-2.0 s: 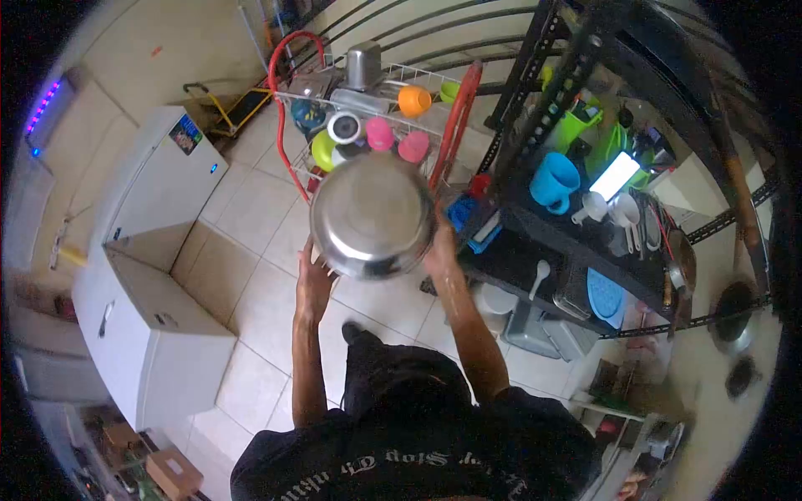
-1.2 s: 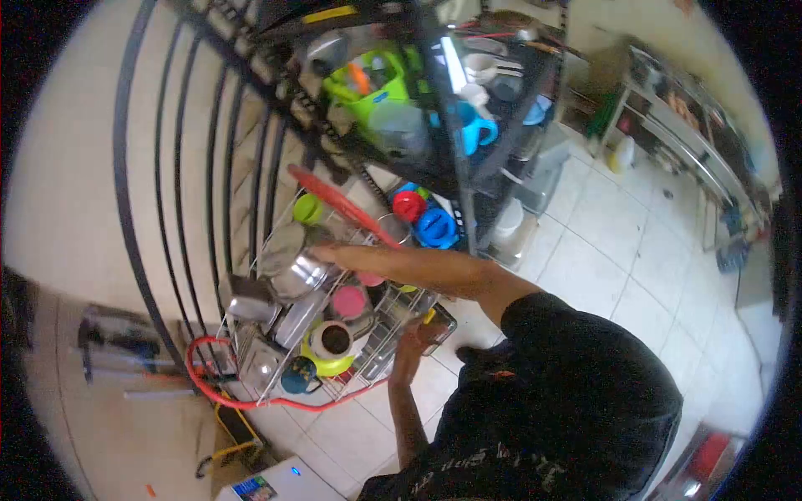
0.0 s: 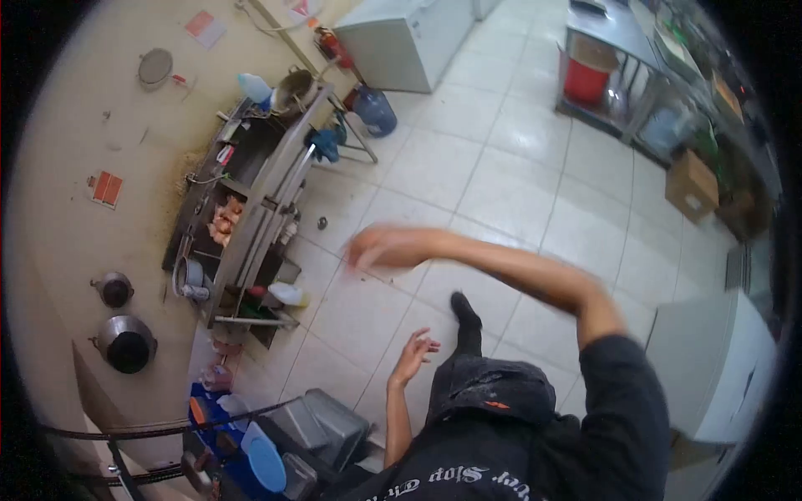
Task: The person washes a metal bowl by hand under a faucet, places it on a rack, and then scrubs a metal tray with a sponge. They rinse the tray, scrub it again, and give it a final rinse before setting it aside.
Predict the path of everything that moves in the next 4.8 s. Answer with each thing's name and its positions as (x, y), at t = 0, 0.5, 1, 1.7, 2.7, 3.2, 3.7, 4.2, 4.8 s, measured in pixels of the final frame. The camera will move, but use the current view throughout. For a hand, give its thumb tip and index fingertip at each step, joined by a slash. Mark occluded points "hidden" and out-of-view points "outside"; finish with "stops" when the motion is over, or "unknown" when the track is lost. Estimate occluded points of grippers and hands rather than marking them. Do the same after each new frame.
plastic jug of blue detergent: (256, 90) (256, 90) (256, 90) (256, 90) (250, 73) (256, 74) (259, 79) (252, 90) (258, 92)
large steel tray: hidden hidden hidden (266, 103) (266, 103) (265, 116) (263, 126) (265, 132) (257, 143)
small steel tray: hidden hidden hidden (243, 89) (259, 109) (254, 114) (254, 122) (257, 134) (261, 143)
left hand: (419, 337)/(421, 329) (391, 117)/(393, 120) (411, 77)/(416, 82) (260, 112)/(262, 115) (265, 128)/(261, 130) (257, 133)/(255, 136) (251, 143)/(250, 143) (255, 157)/(256, 156) (258, 162)/(257, 162)
right hand: (371, 274)/(361, 268) (556, 268)/(549, 272) (512, 141)/(513, 142) (323, 52)/(326, 55) (235, 64)/(242, 60) (241, 67)/(248, 61) (244, 71)/(250, 65) (237, 81)/(241, 77) (248, 82)/(245, 82)

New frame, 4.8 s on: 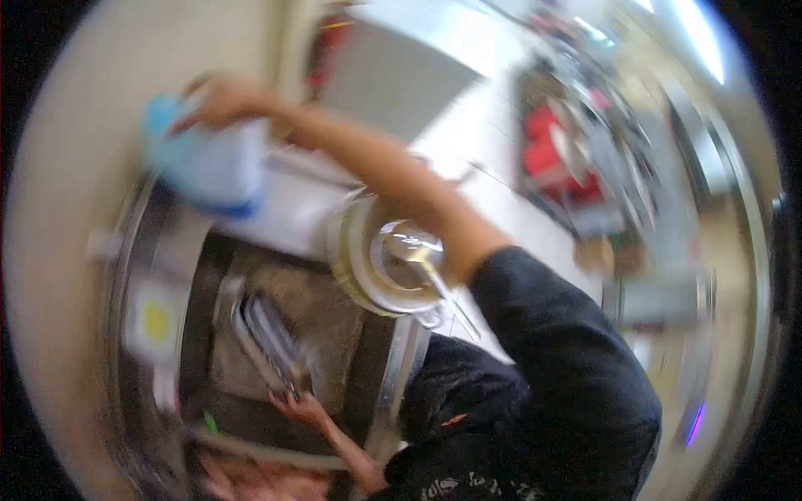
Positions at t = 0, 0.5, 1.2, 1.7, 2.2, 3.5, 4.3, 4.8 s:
large steel tray: (271, 343) (286, 348) (289, 367) (281, 354) (280, 365) (280, 387) (294, 372) (292, 378)
small steel tray: (276, 338) (293, 347) (265, 375) (253, 343) (267, 321) (274, 299) stops
yellow sponge: (155, 319) (155, 319) (155, 319) (155, 319) (155, 319) (270, 400) (224, 352) (239, 368)
left hand: (291, 385)/(285, 382) (295, 387)/(290, 387) (288, 402)/(280, 396) (292, 383)/(298, 391) (294, 398)/(283, 405) (281, 416)/(263, 404) stops
right hand: (201, 126)/(184, 120) (174, 184)/(198, 140) (310, 350)/(309, 338) (297, 319)/(295, 313) (305, 309)/(311, 303) (271, 390)/(253, 387) (239, 380)/(231, 368) (244, 384)/(246, 383)

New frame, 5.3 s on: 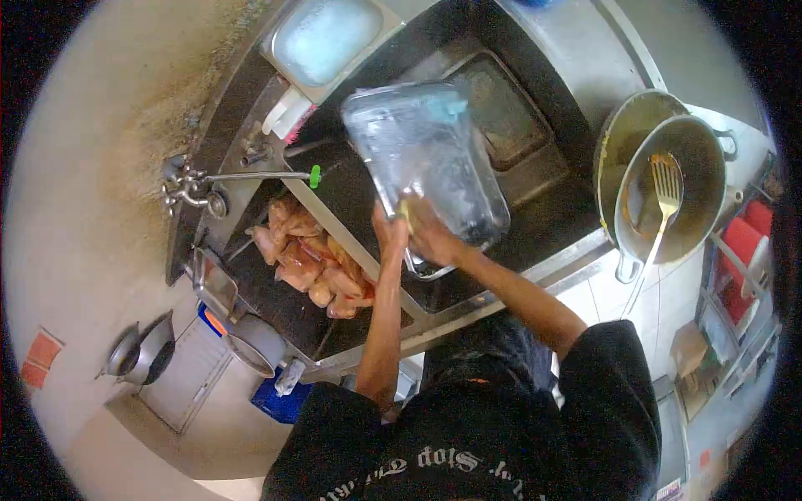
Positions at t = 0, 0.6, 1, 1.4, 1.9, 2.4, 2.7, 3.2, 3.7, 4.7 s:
large steel tray: (425, 175) (408, 163) (413, 158) (397, 173) (424, 197) (431, 199) (422, 208) (457, 212) (468, 211) (441, 191)
yellow sponge: (406, 209) (463, 229) (485, 198) (480, 159) (458, 146) (429, 84) (399, 97) (422, 112) (389, 158) (408, 228)
left hand: (401, 208)/(390, 186) (411, 216)/(384, 189) (429, 214)/(390, 191) (417, 238)/(379, 218) (425, 254)/(390, 232) (429, 259)/(400, 234) (416, 267)/(395, 249) (428, 262)/(414, 236) (438, 257)/(426, 230) (419, 253)/(398, 234)
right hand: (410, 234)/(405, 198) (465, 242)/(464, 231) (478, 208)/(483, 194) (479, 164)/(483, 144) (462, 154)/(466, 142) (426, 100)/(432, 86) (395, 118)/(387, 100) (415, 127)/(417, 112) (402, 162)/(393, 140) (420, 247)/(406, 221)

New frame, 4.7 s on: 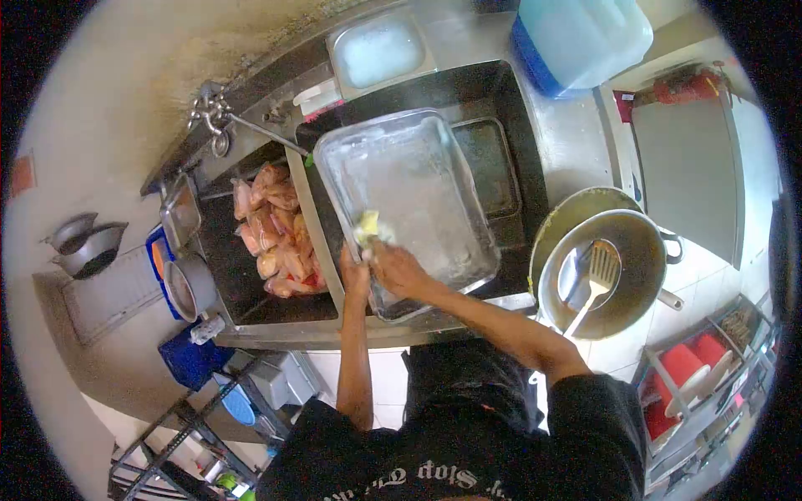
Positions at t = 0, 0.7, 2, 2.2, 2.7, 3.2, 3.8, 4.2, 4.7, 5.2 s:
large steel tray: (407, 210) (398, 224) (376, 214) (398, 228) (410, 210) (386, 224) (402, 233) (387, 205) (400, 224) (433, 227)
yellow sponge: (368, 228) (448, 145) (380, 168) (402, 155) (352, 235) (449, 265) (436, 277) (357, 113) (386, 214) (411, 239)
clear plastic bag: hidden hidden hidden hidden hidden (401, 141) (401, 141) (407, 138) (412, 135) (416, 133)
left hand: (368, 253)/(358, 231) (380, 284)/(360, 249) (363, 271)/(336, 238) (376, 280)/(353, 248) (395, 273)/(388, 244) (377, 263)/(351, 245) (342, 233)/(349, 230) (327, 234)/(336, 228) (377, 239)/(383, 236) (429, 152)/(415, 142)
right hand: (372, 245)/(369, 219) (435, 159)/(446, 143) (379, 200)/(383, 189) (390, 171)/(395, 166) (360, 254)/(350, 233) (442, 289)/(453, 283) (439, 281)/(440, 267) (357, 156)/(357, 131) (374, 218)/(379, 205) (398, 226)/(413, 229)

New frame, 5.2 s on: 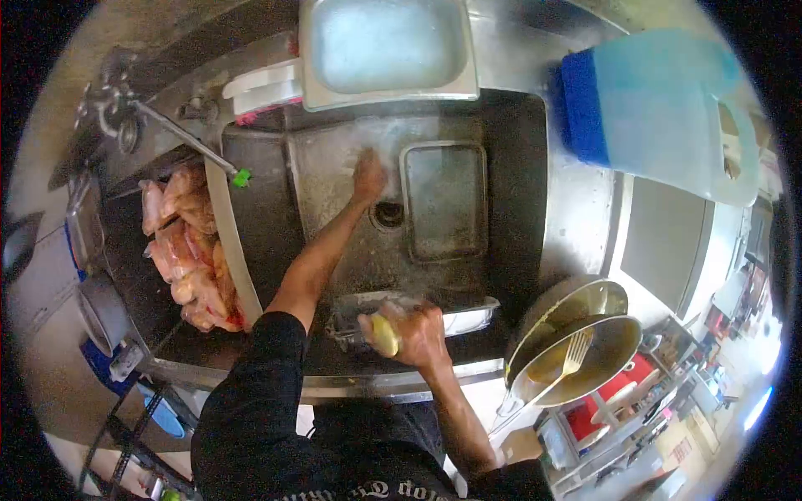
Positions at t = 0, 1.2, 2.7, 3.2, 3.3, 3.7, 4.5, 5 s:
large steel tray: (414, 319) hidden (320, 290) (300, 273) (307, 277) (313, 291) (343, 302) (314, 353)
yellow sponge: (383, 333) hidden (390, 175) (391, 229) (354, 339) (412, 272) (347, 388) (387, 367)
clear plastic bag: (376, 140) hidden (510, 53) stops

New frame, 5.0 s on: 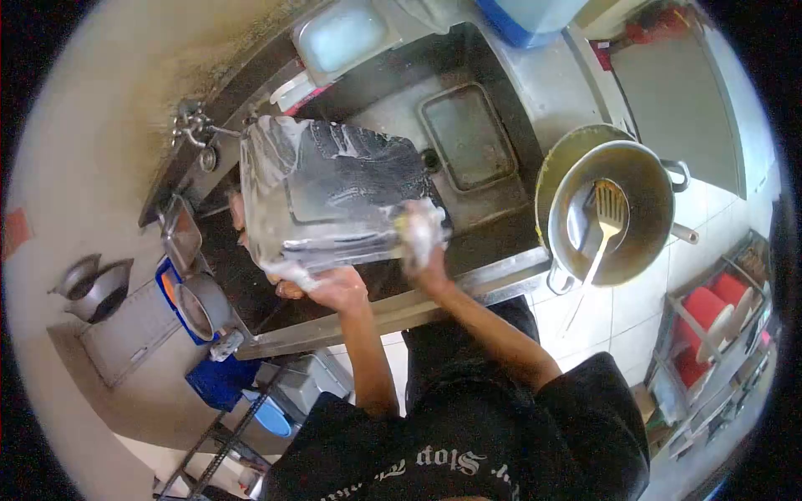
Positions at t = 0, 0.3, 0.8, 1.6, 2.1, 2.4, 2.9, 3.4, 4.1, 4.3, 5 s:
large steel tray: (341, 200) (331, 191) (358, 199) (375, 200) (381, 159) (365, 136) stops
small steel tray: (467, 138) (467, 138) (467, 138) (467, 138) (467, 138) (467, 138) (445, 126) (399, 174) (405, 198) (409, 211) (414, 208)
yellow sponge: (414, 230) (434, 214) (416, 192) (385, 157) (438, 228) (454, 210) (468, 174) (400, 130) (365, 174) (364, 147) (380, 173)
left hand: (282, 270)/(279, 237) (280, 286)/(262, 263) (342, 293)/(311, 275) (313, 191)/(330, 179) (346, 148)/(339, 149) (445, 156)/(437, 156) (440, 149)/(437, 142) (377, 190)/(375, 181) (370, 207)/(368, 193) stops
right hand: (416, 226)/(423, 198) (440, 201)/(423, 207) (378, 115)/(391, 123) (378, 175)/(379, 160) (435, 223)/(442, 222) (466, 199)/(466, 205) (480, 167)/(477, 173) (401, 162)/(398, 144) (362, 177)/(363, 155) (362, 163)/(361, 146) (373, 192)/(373, 172)

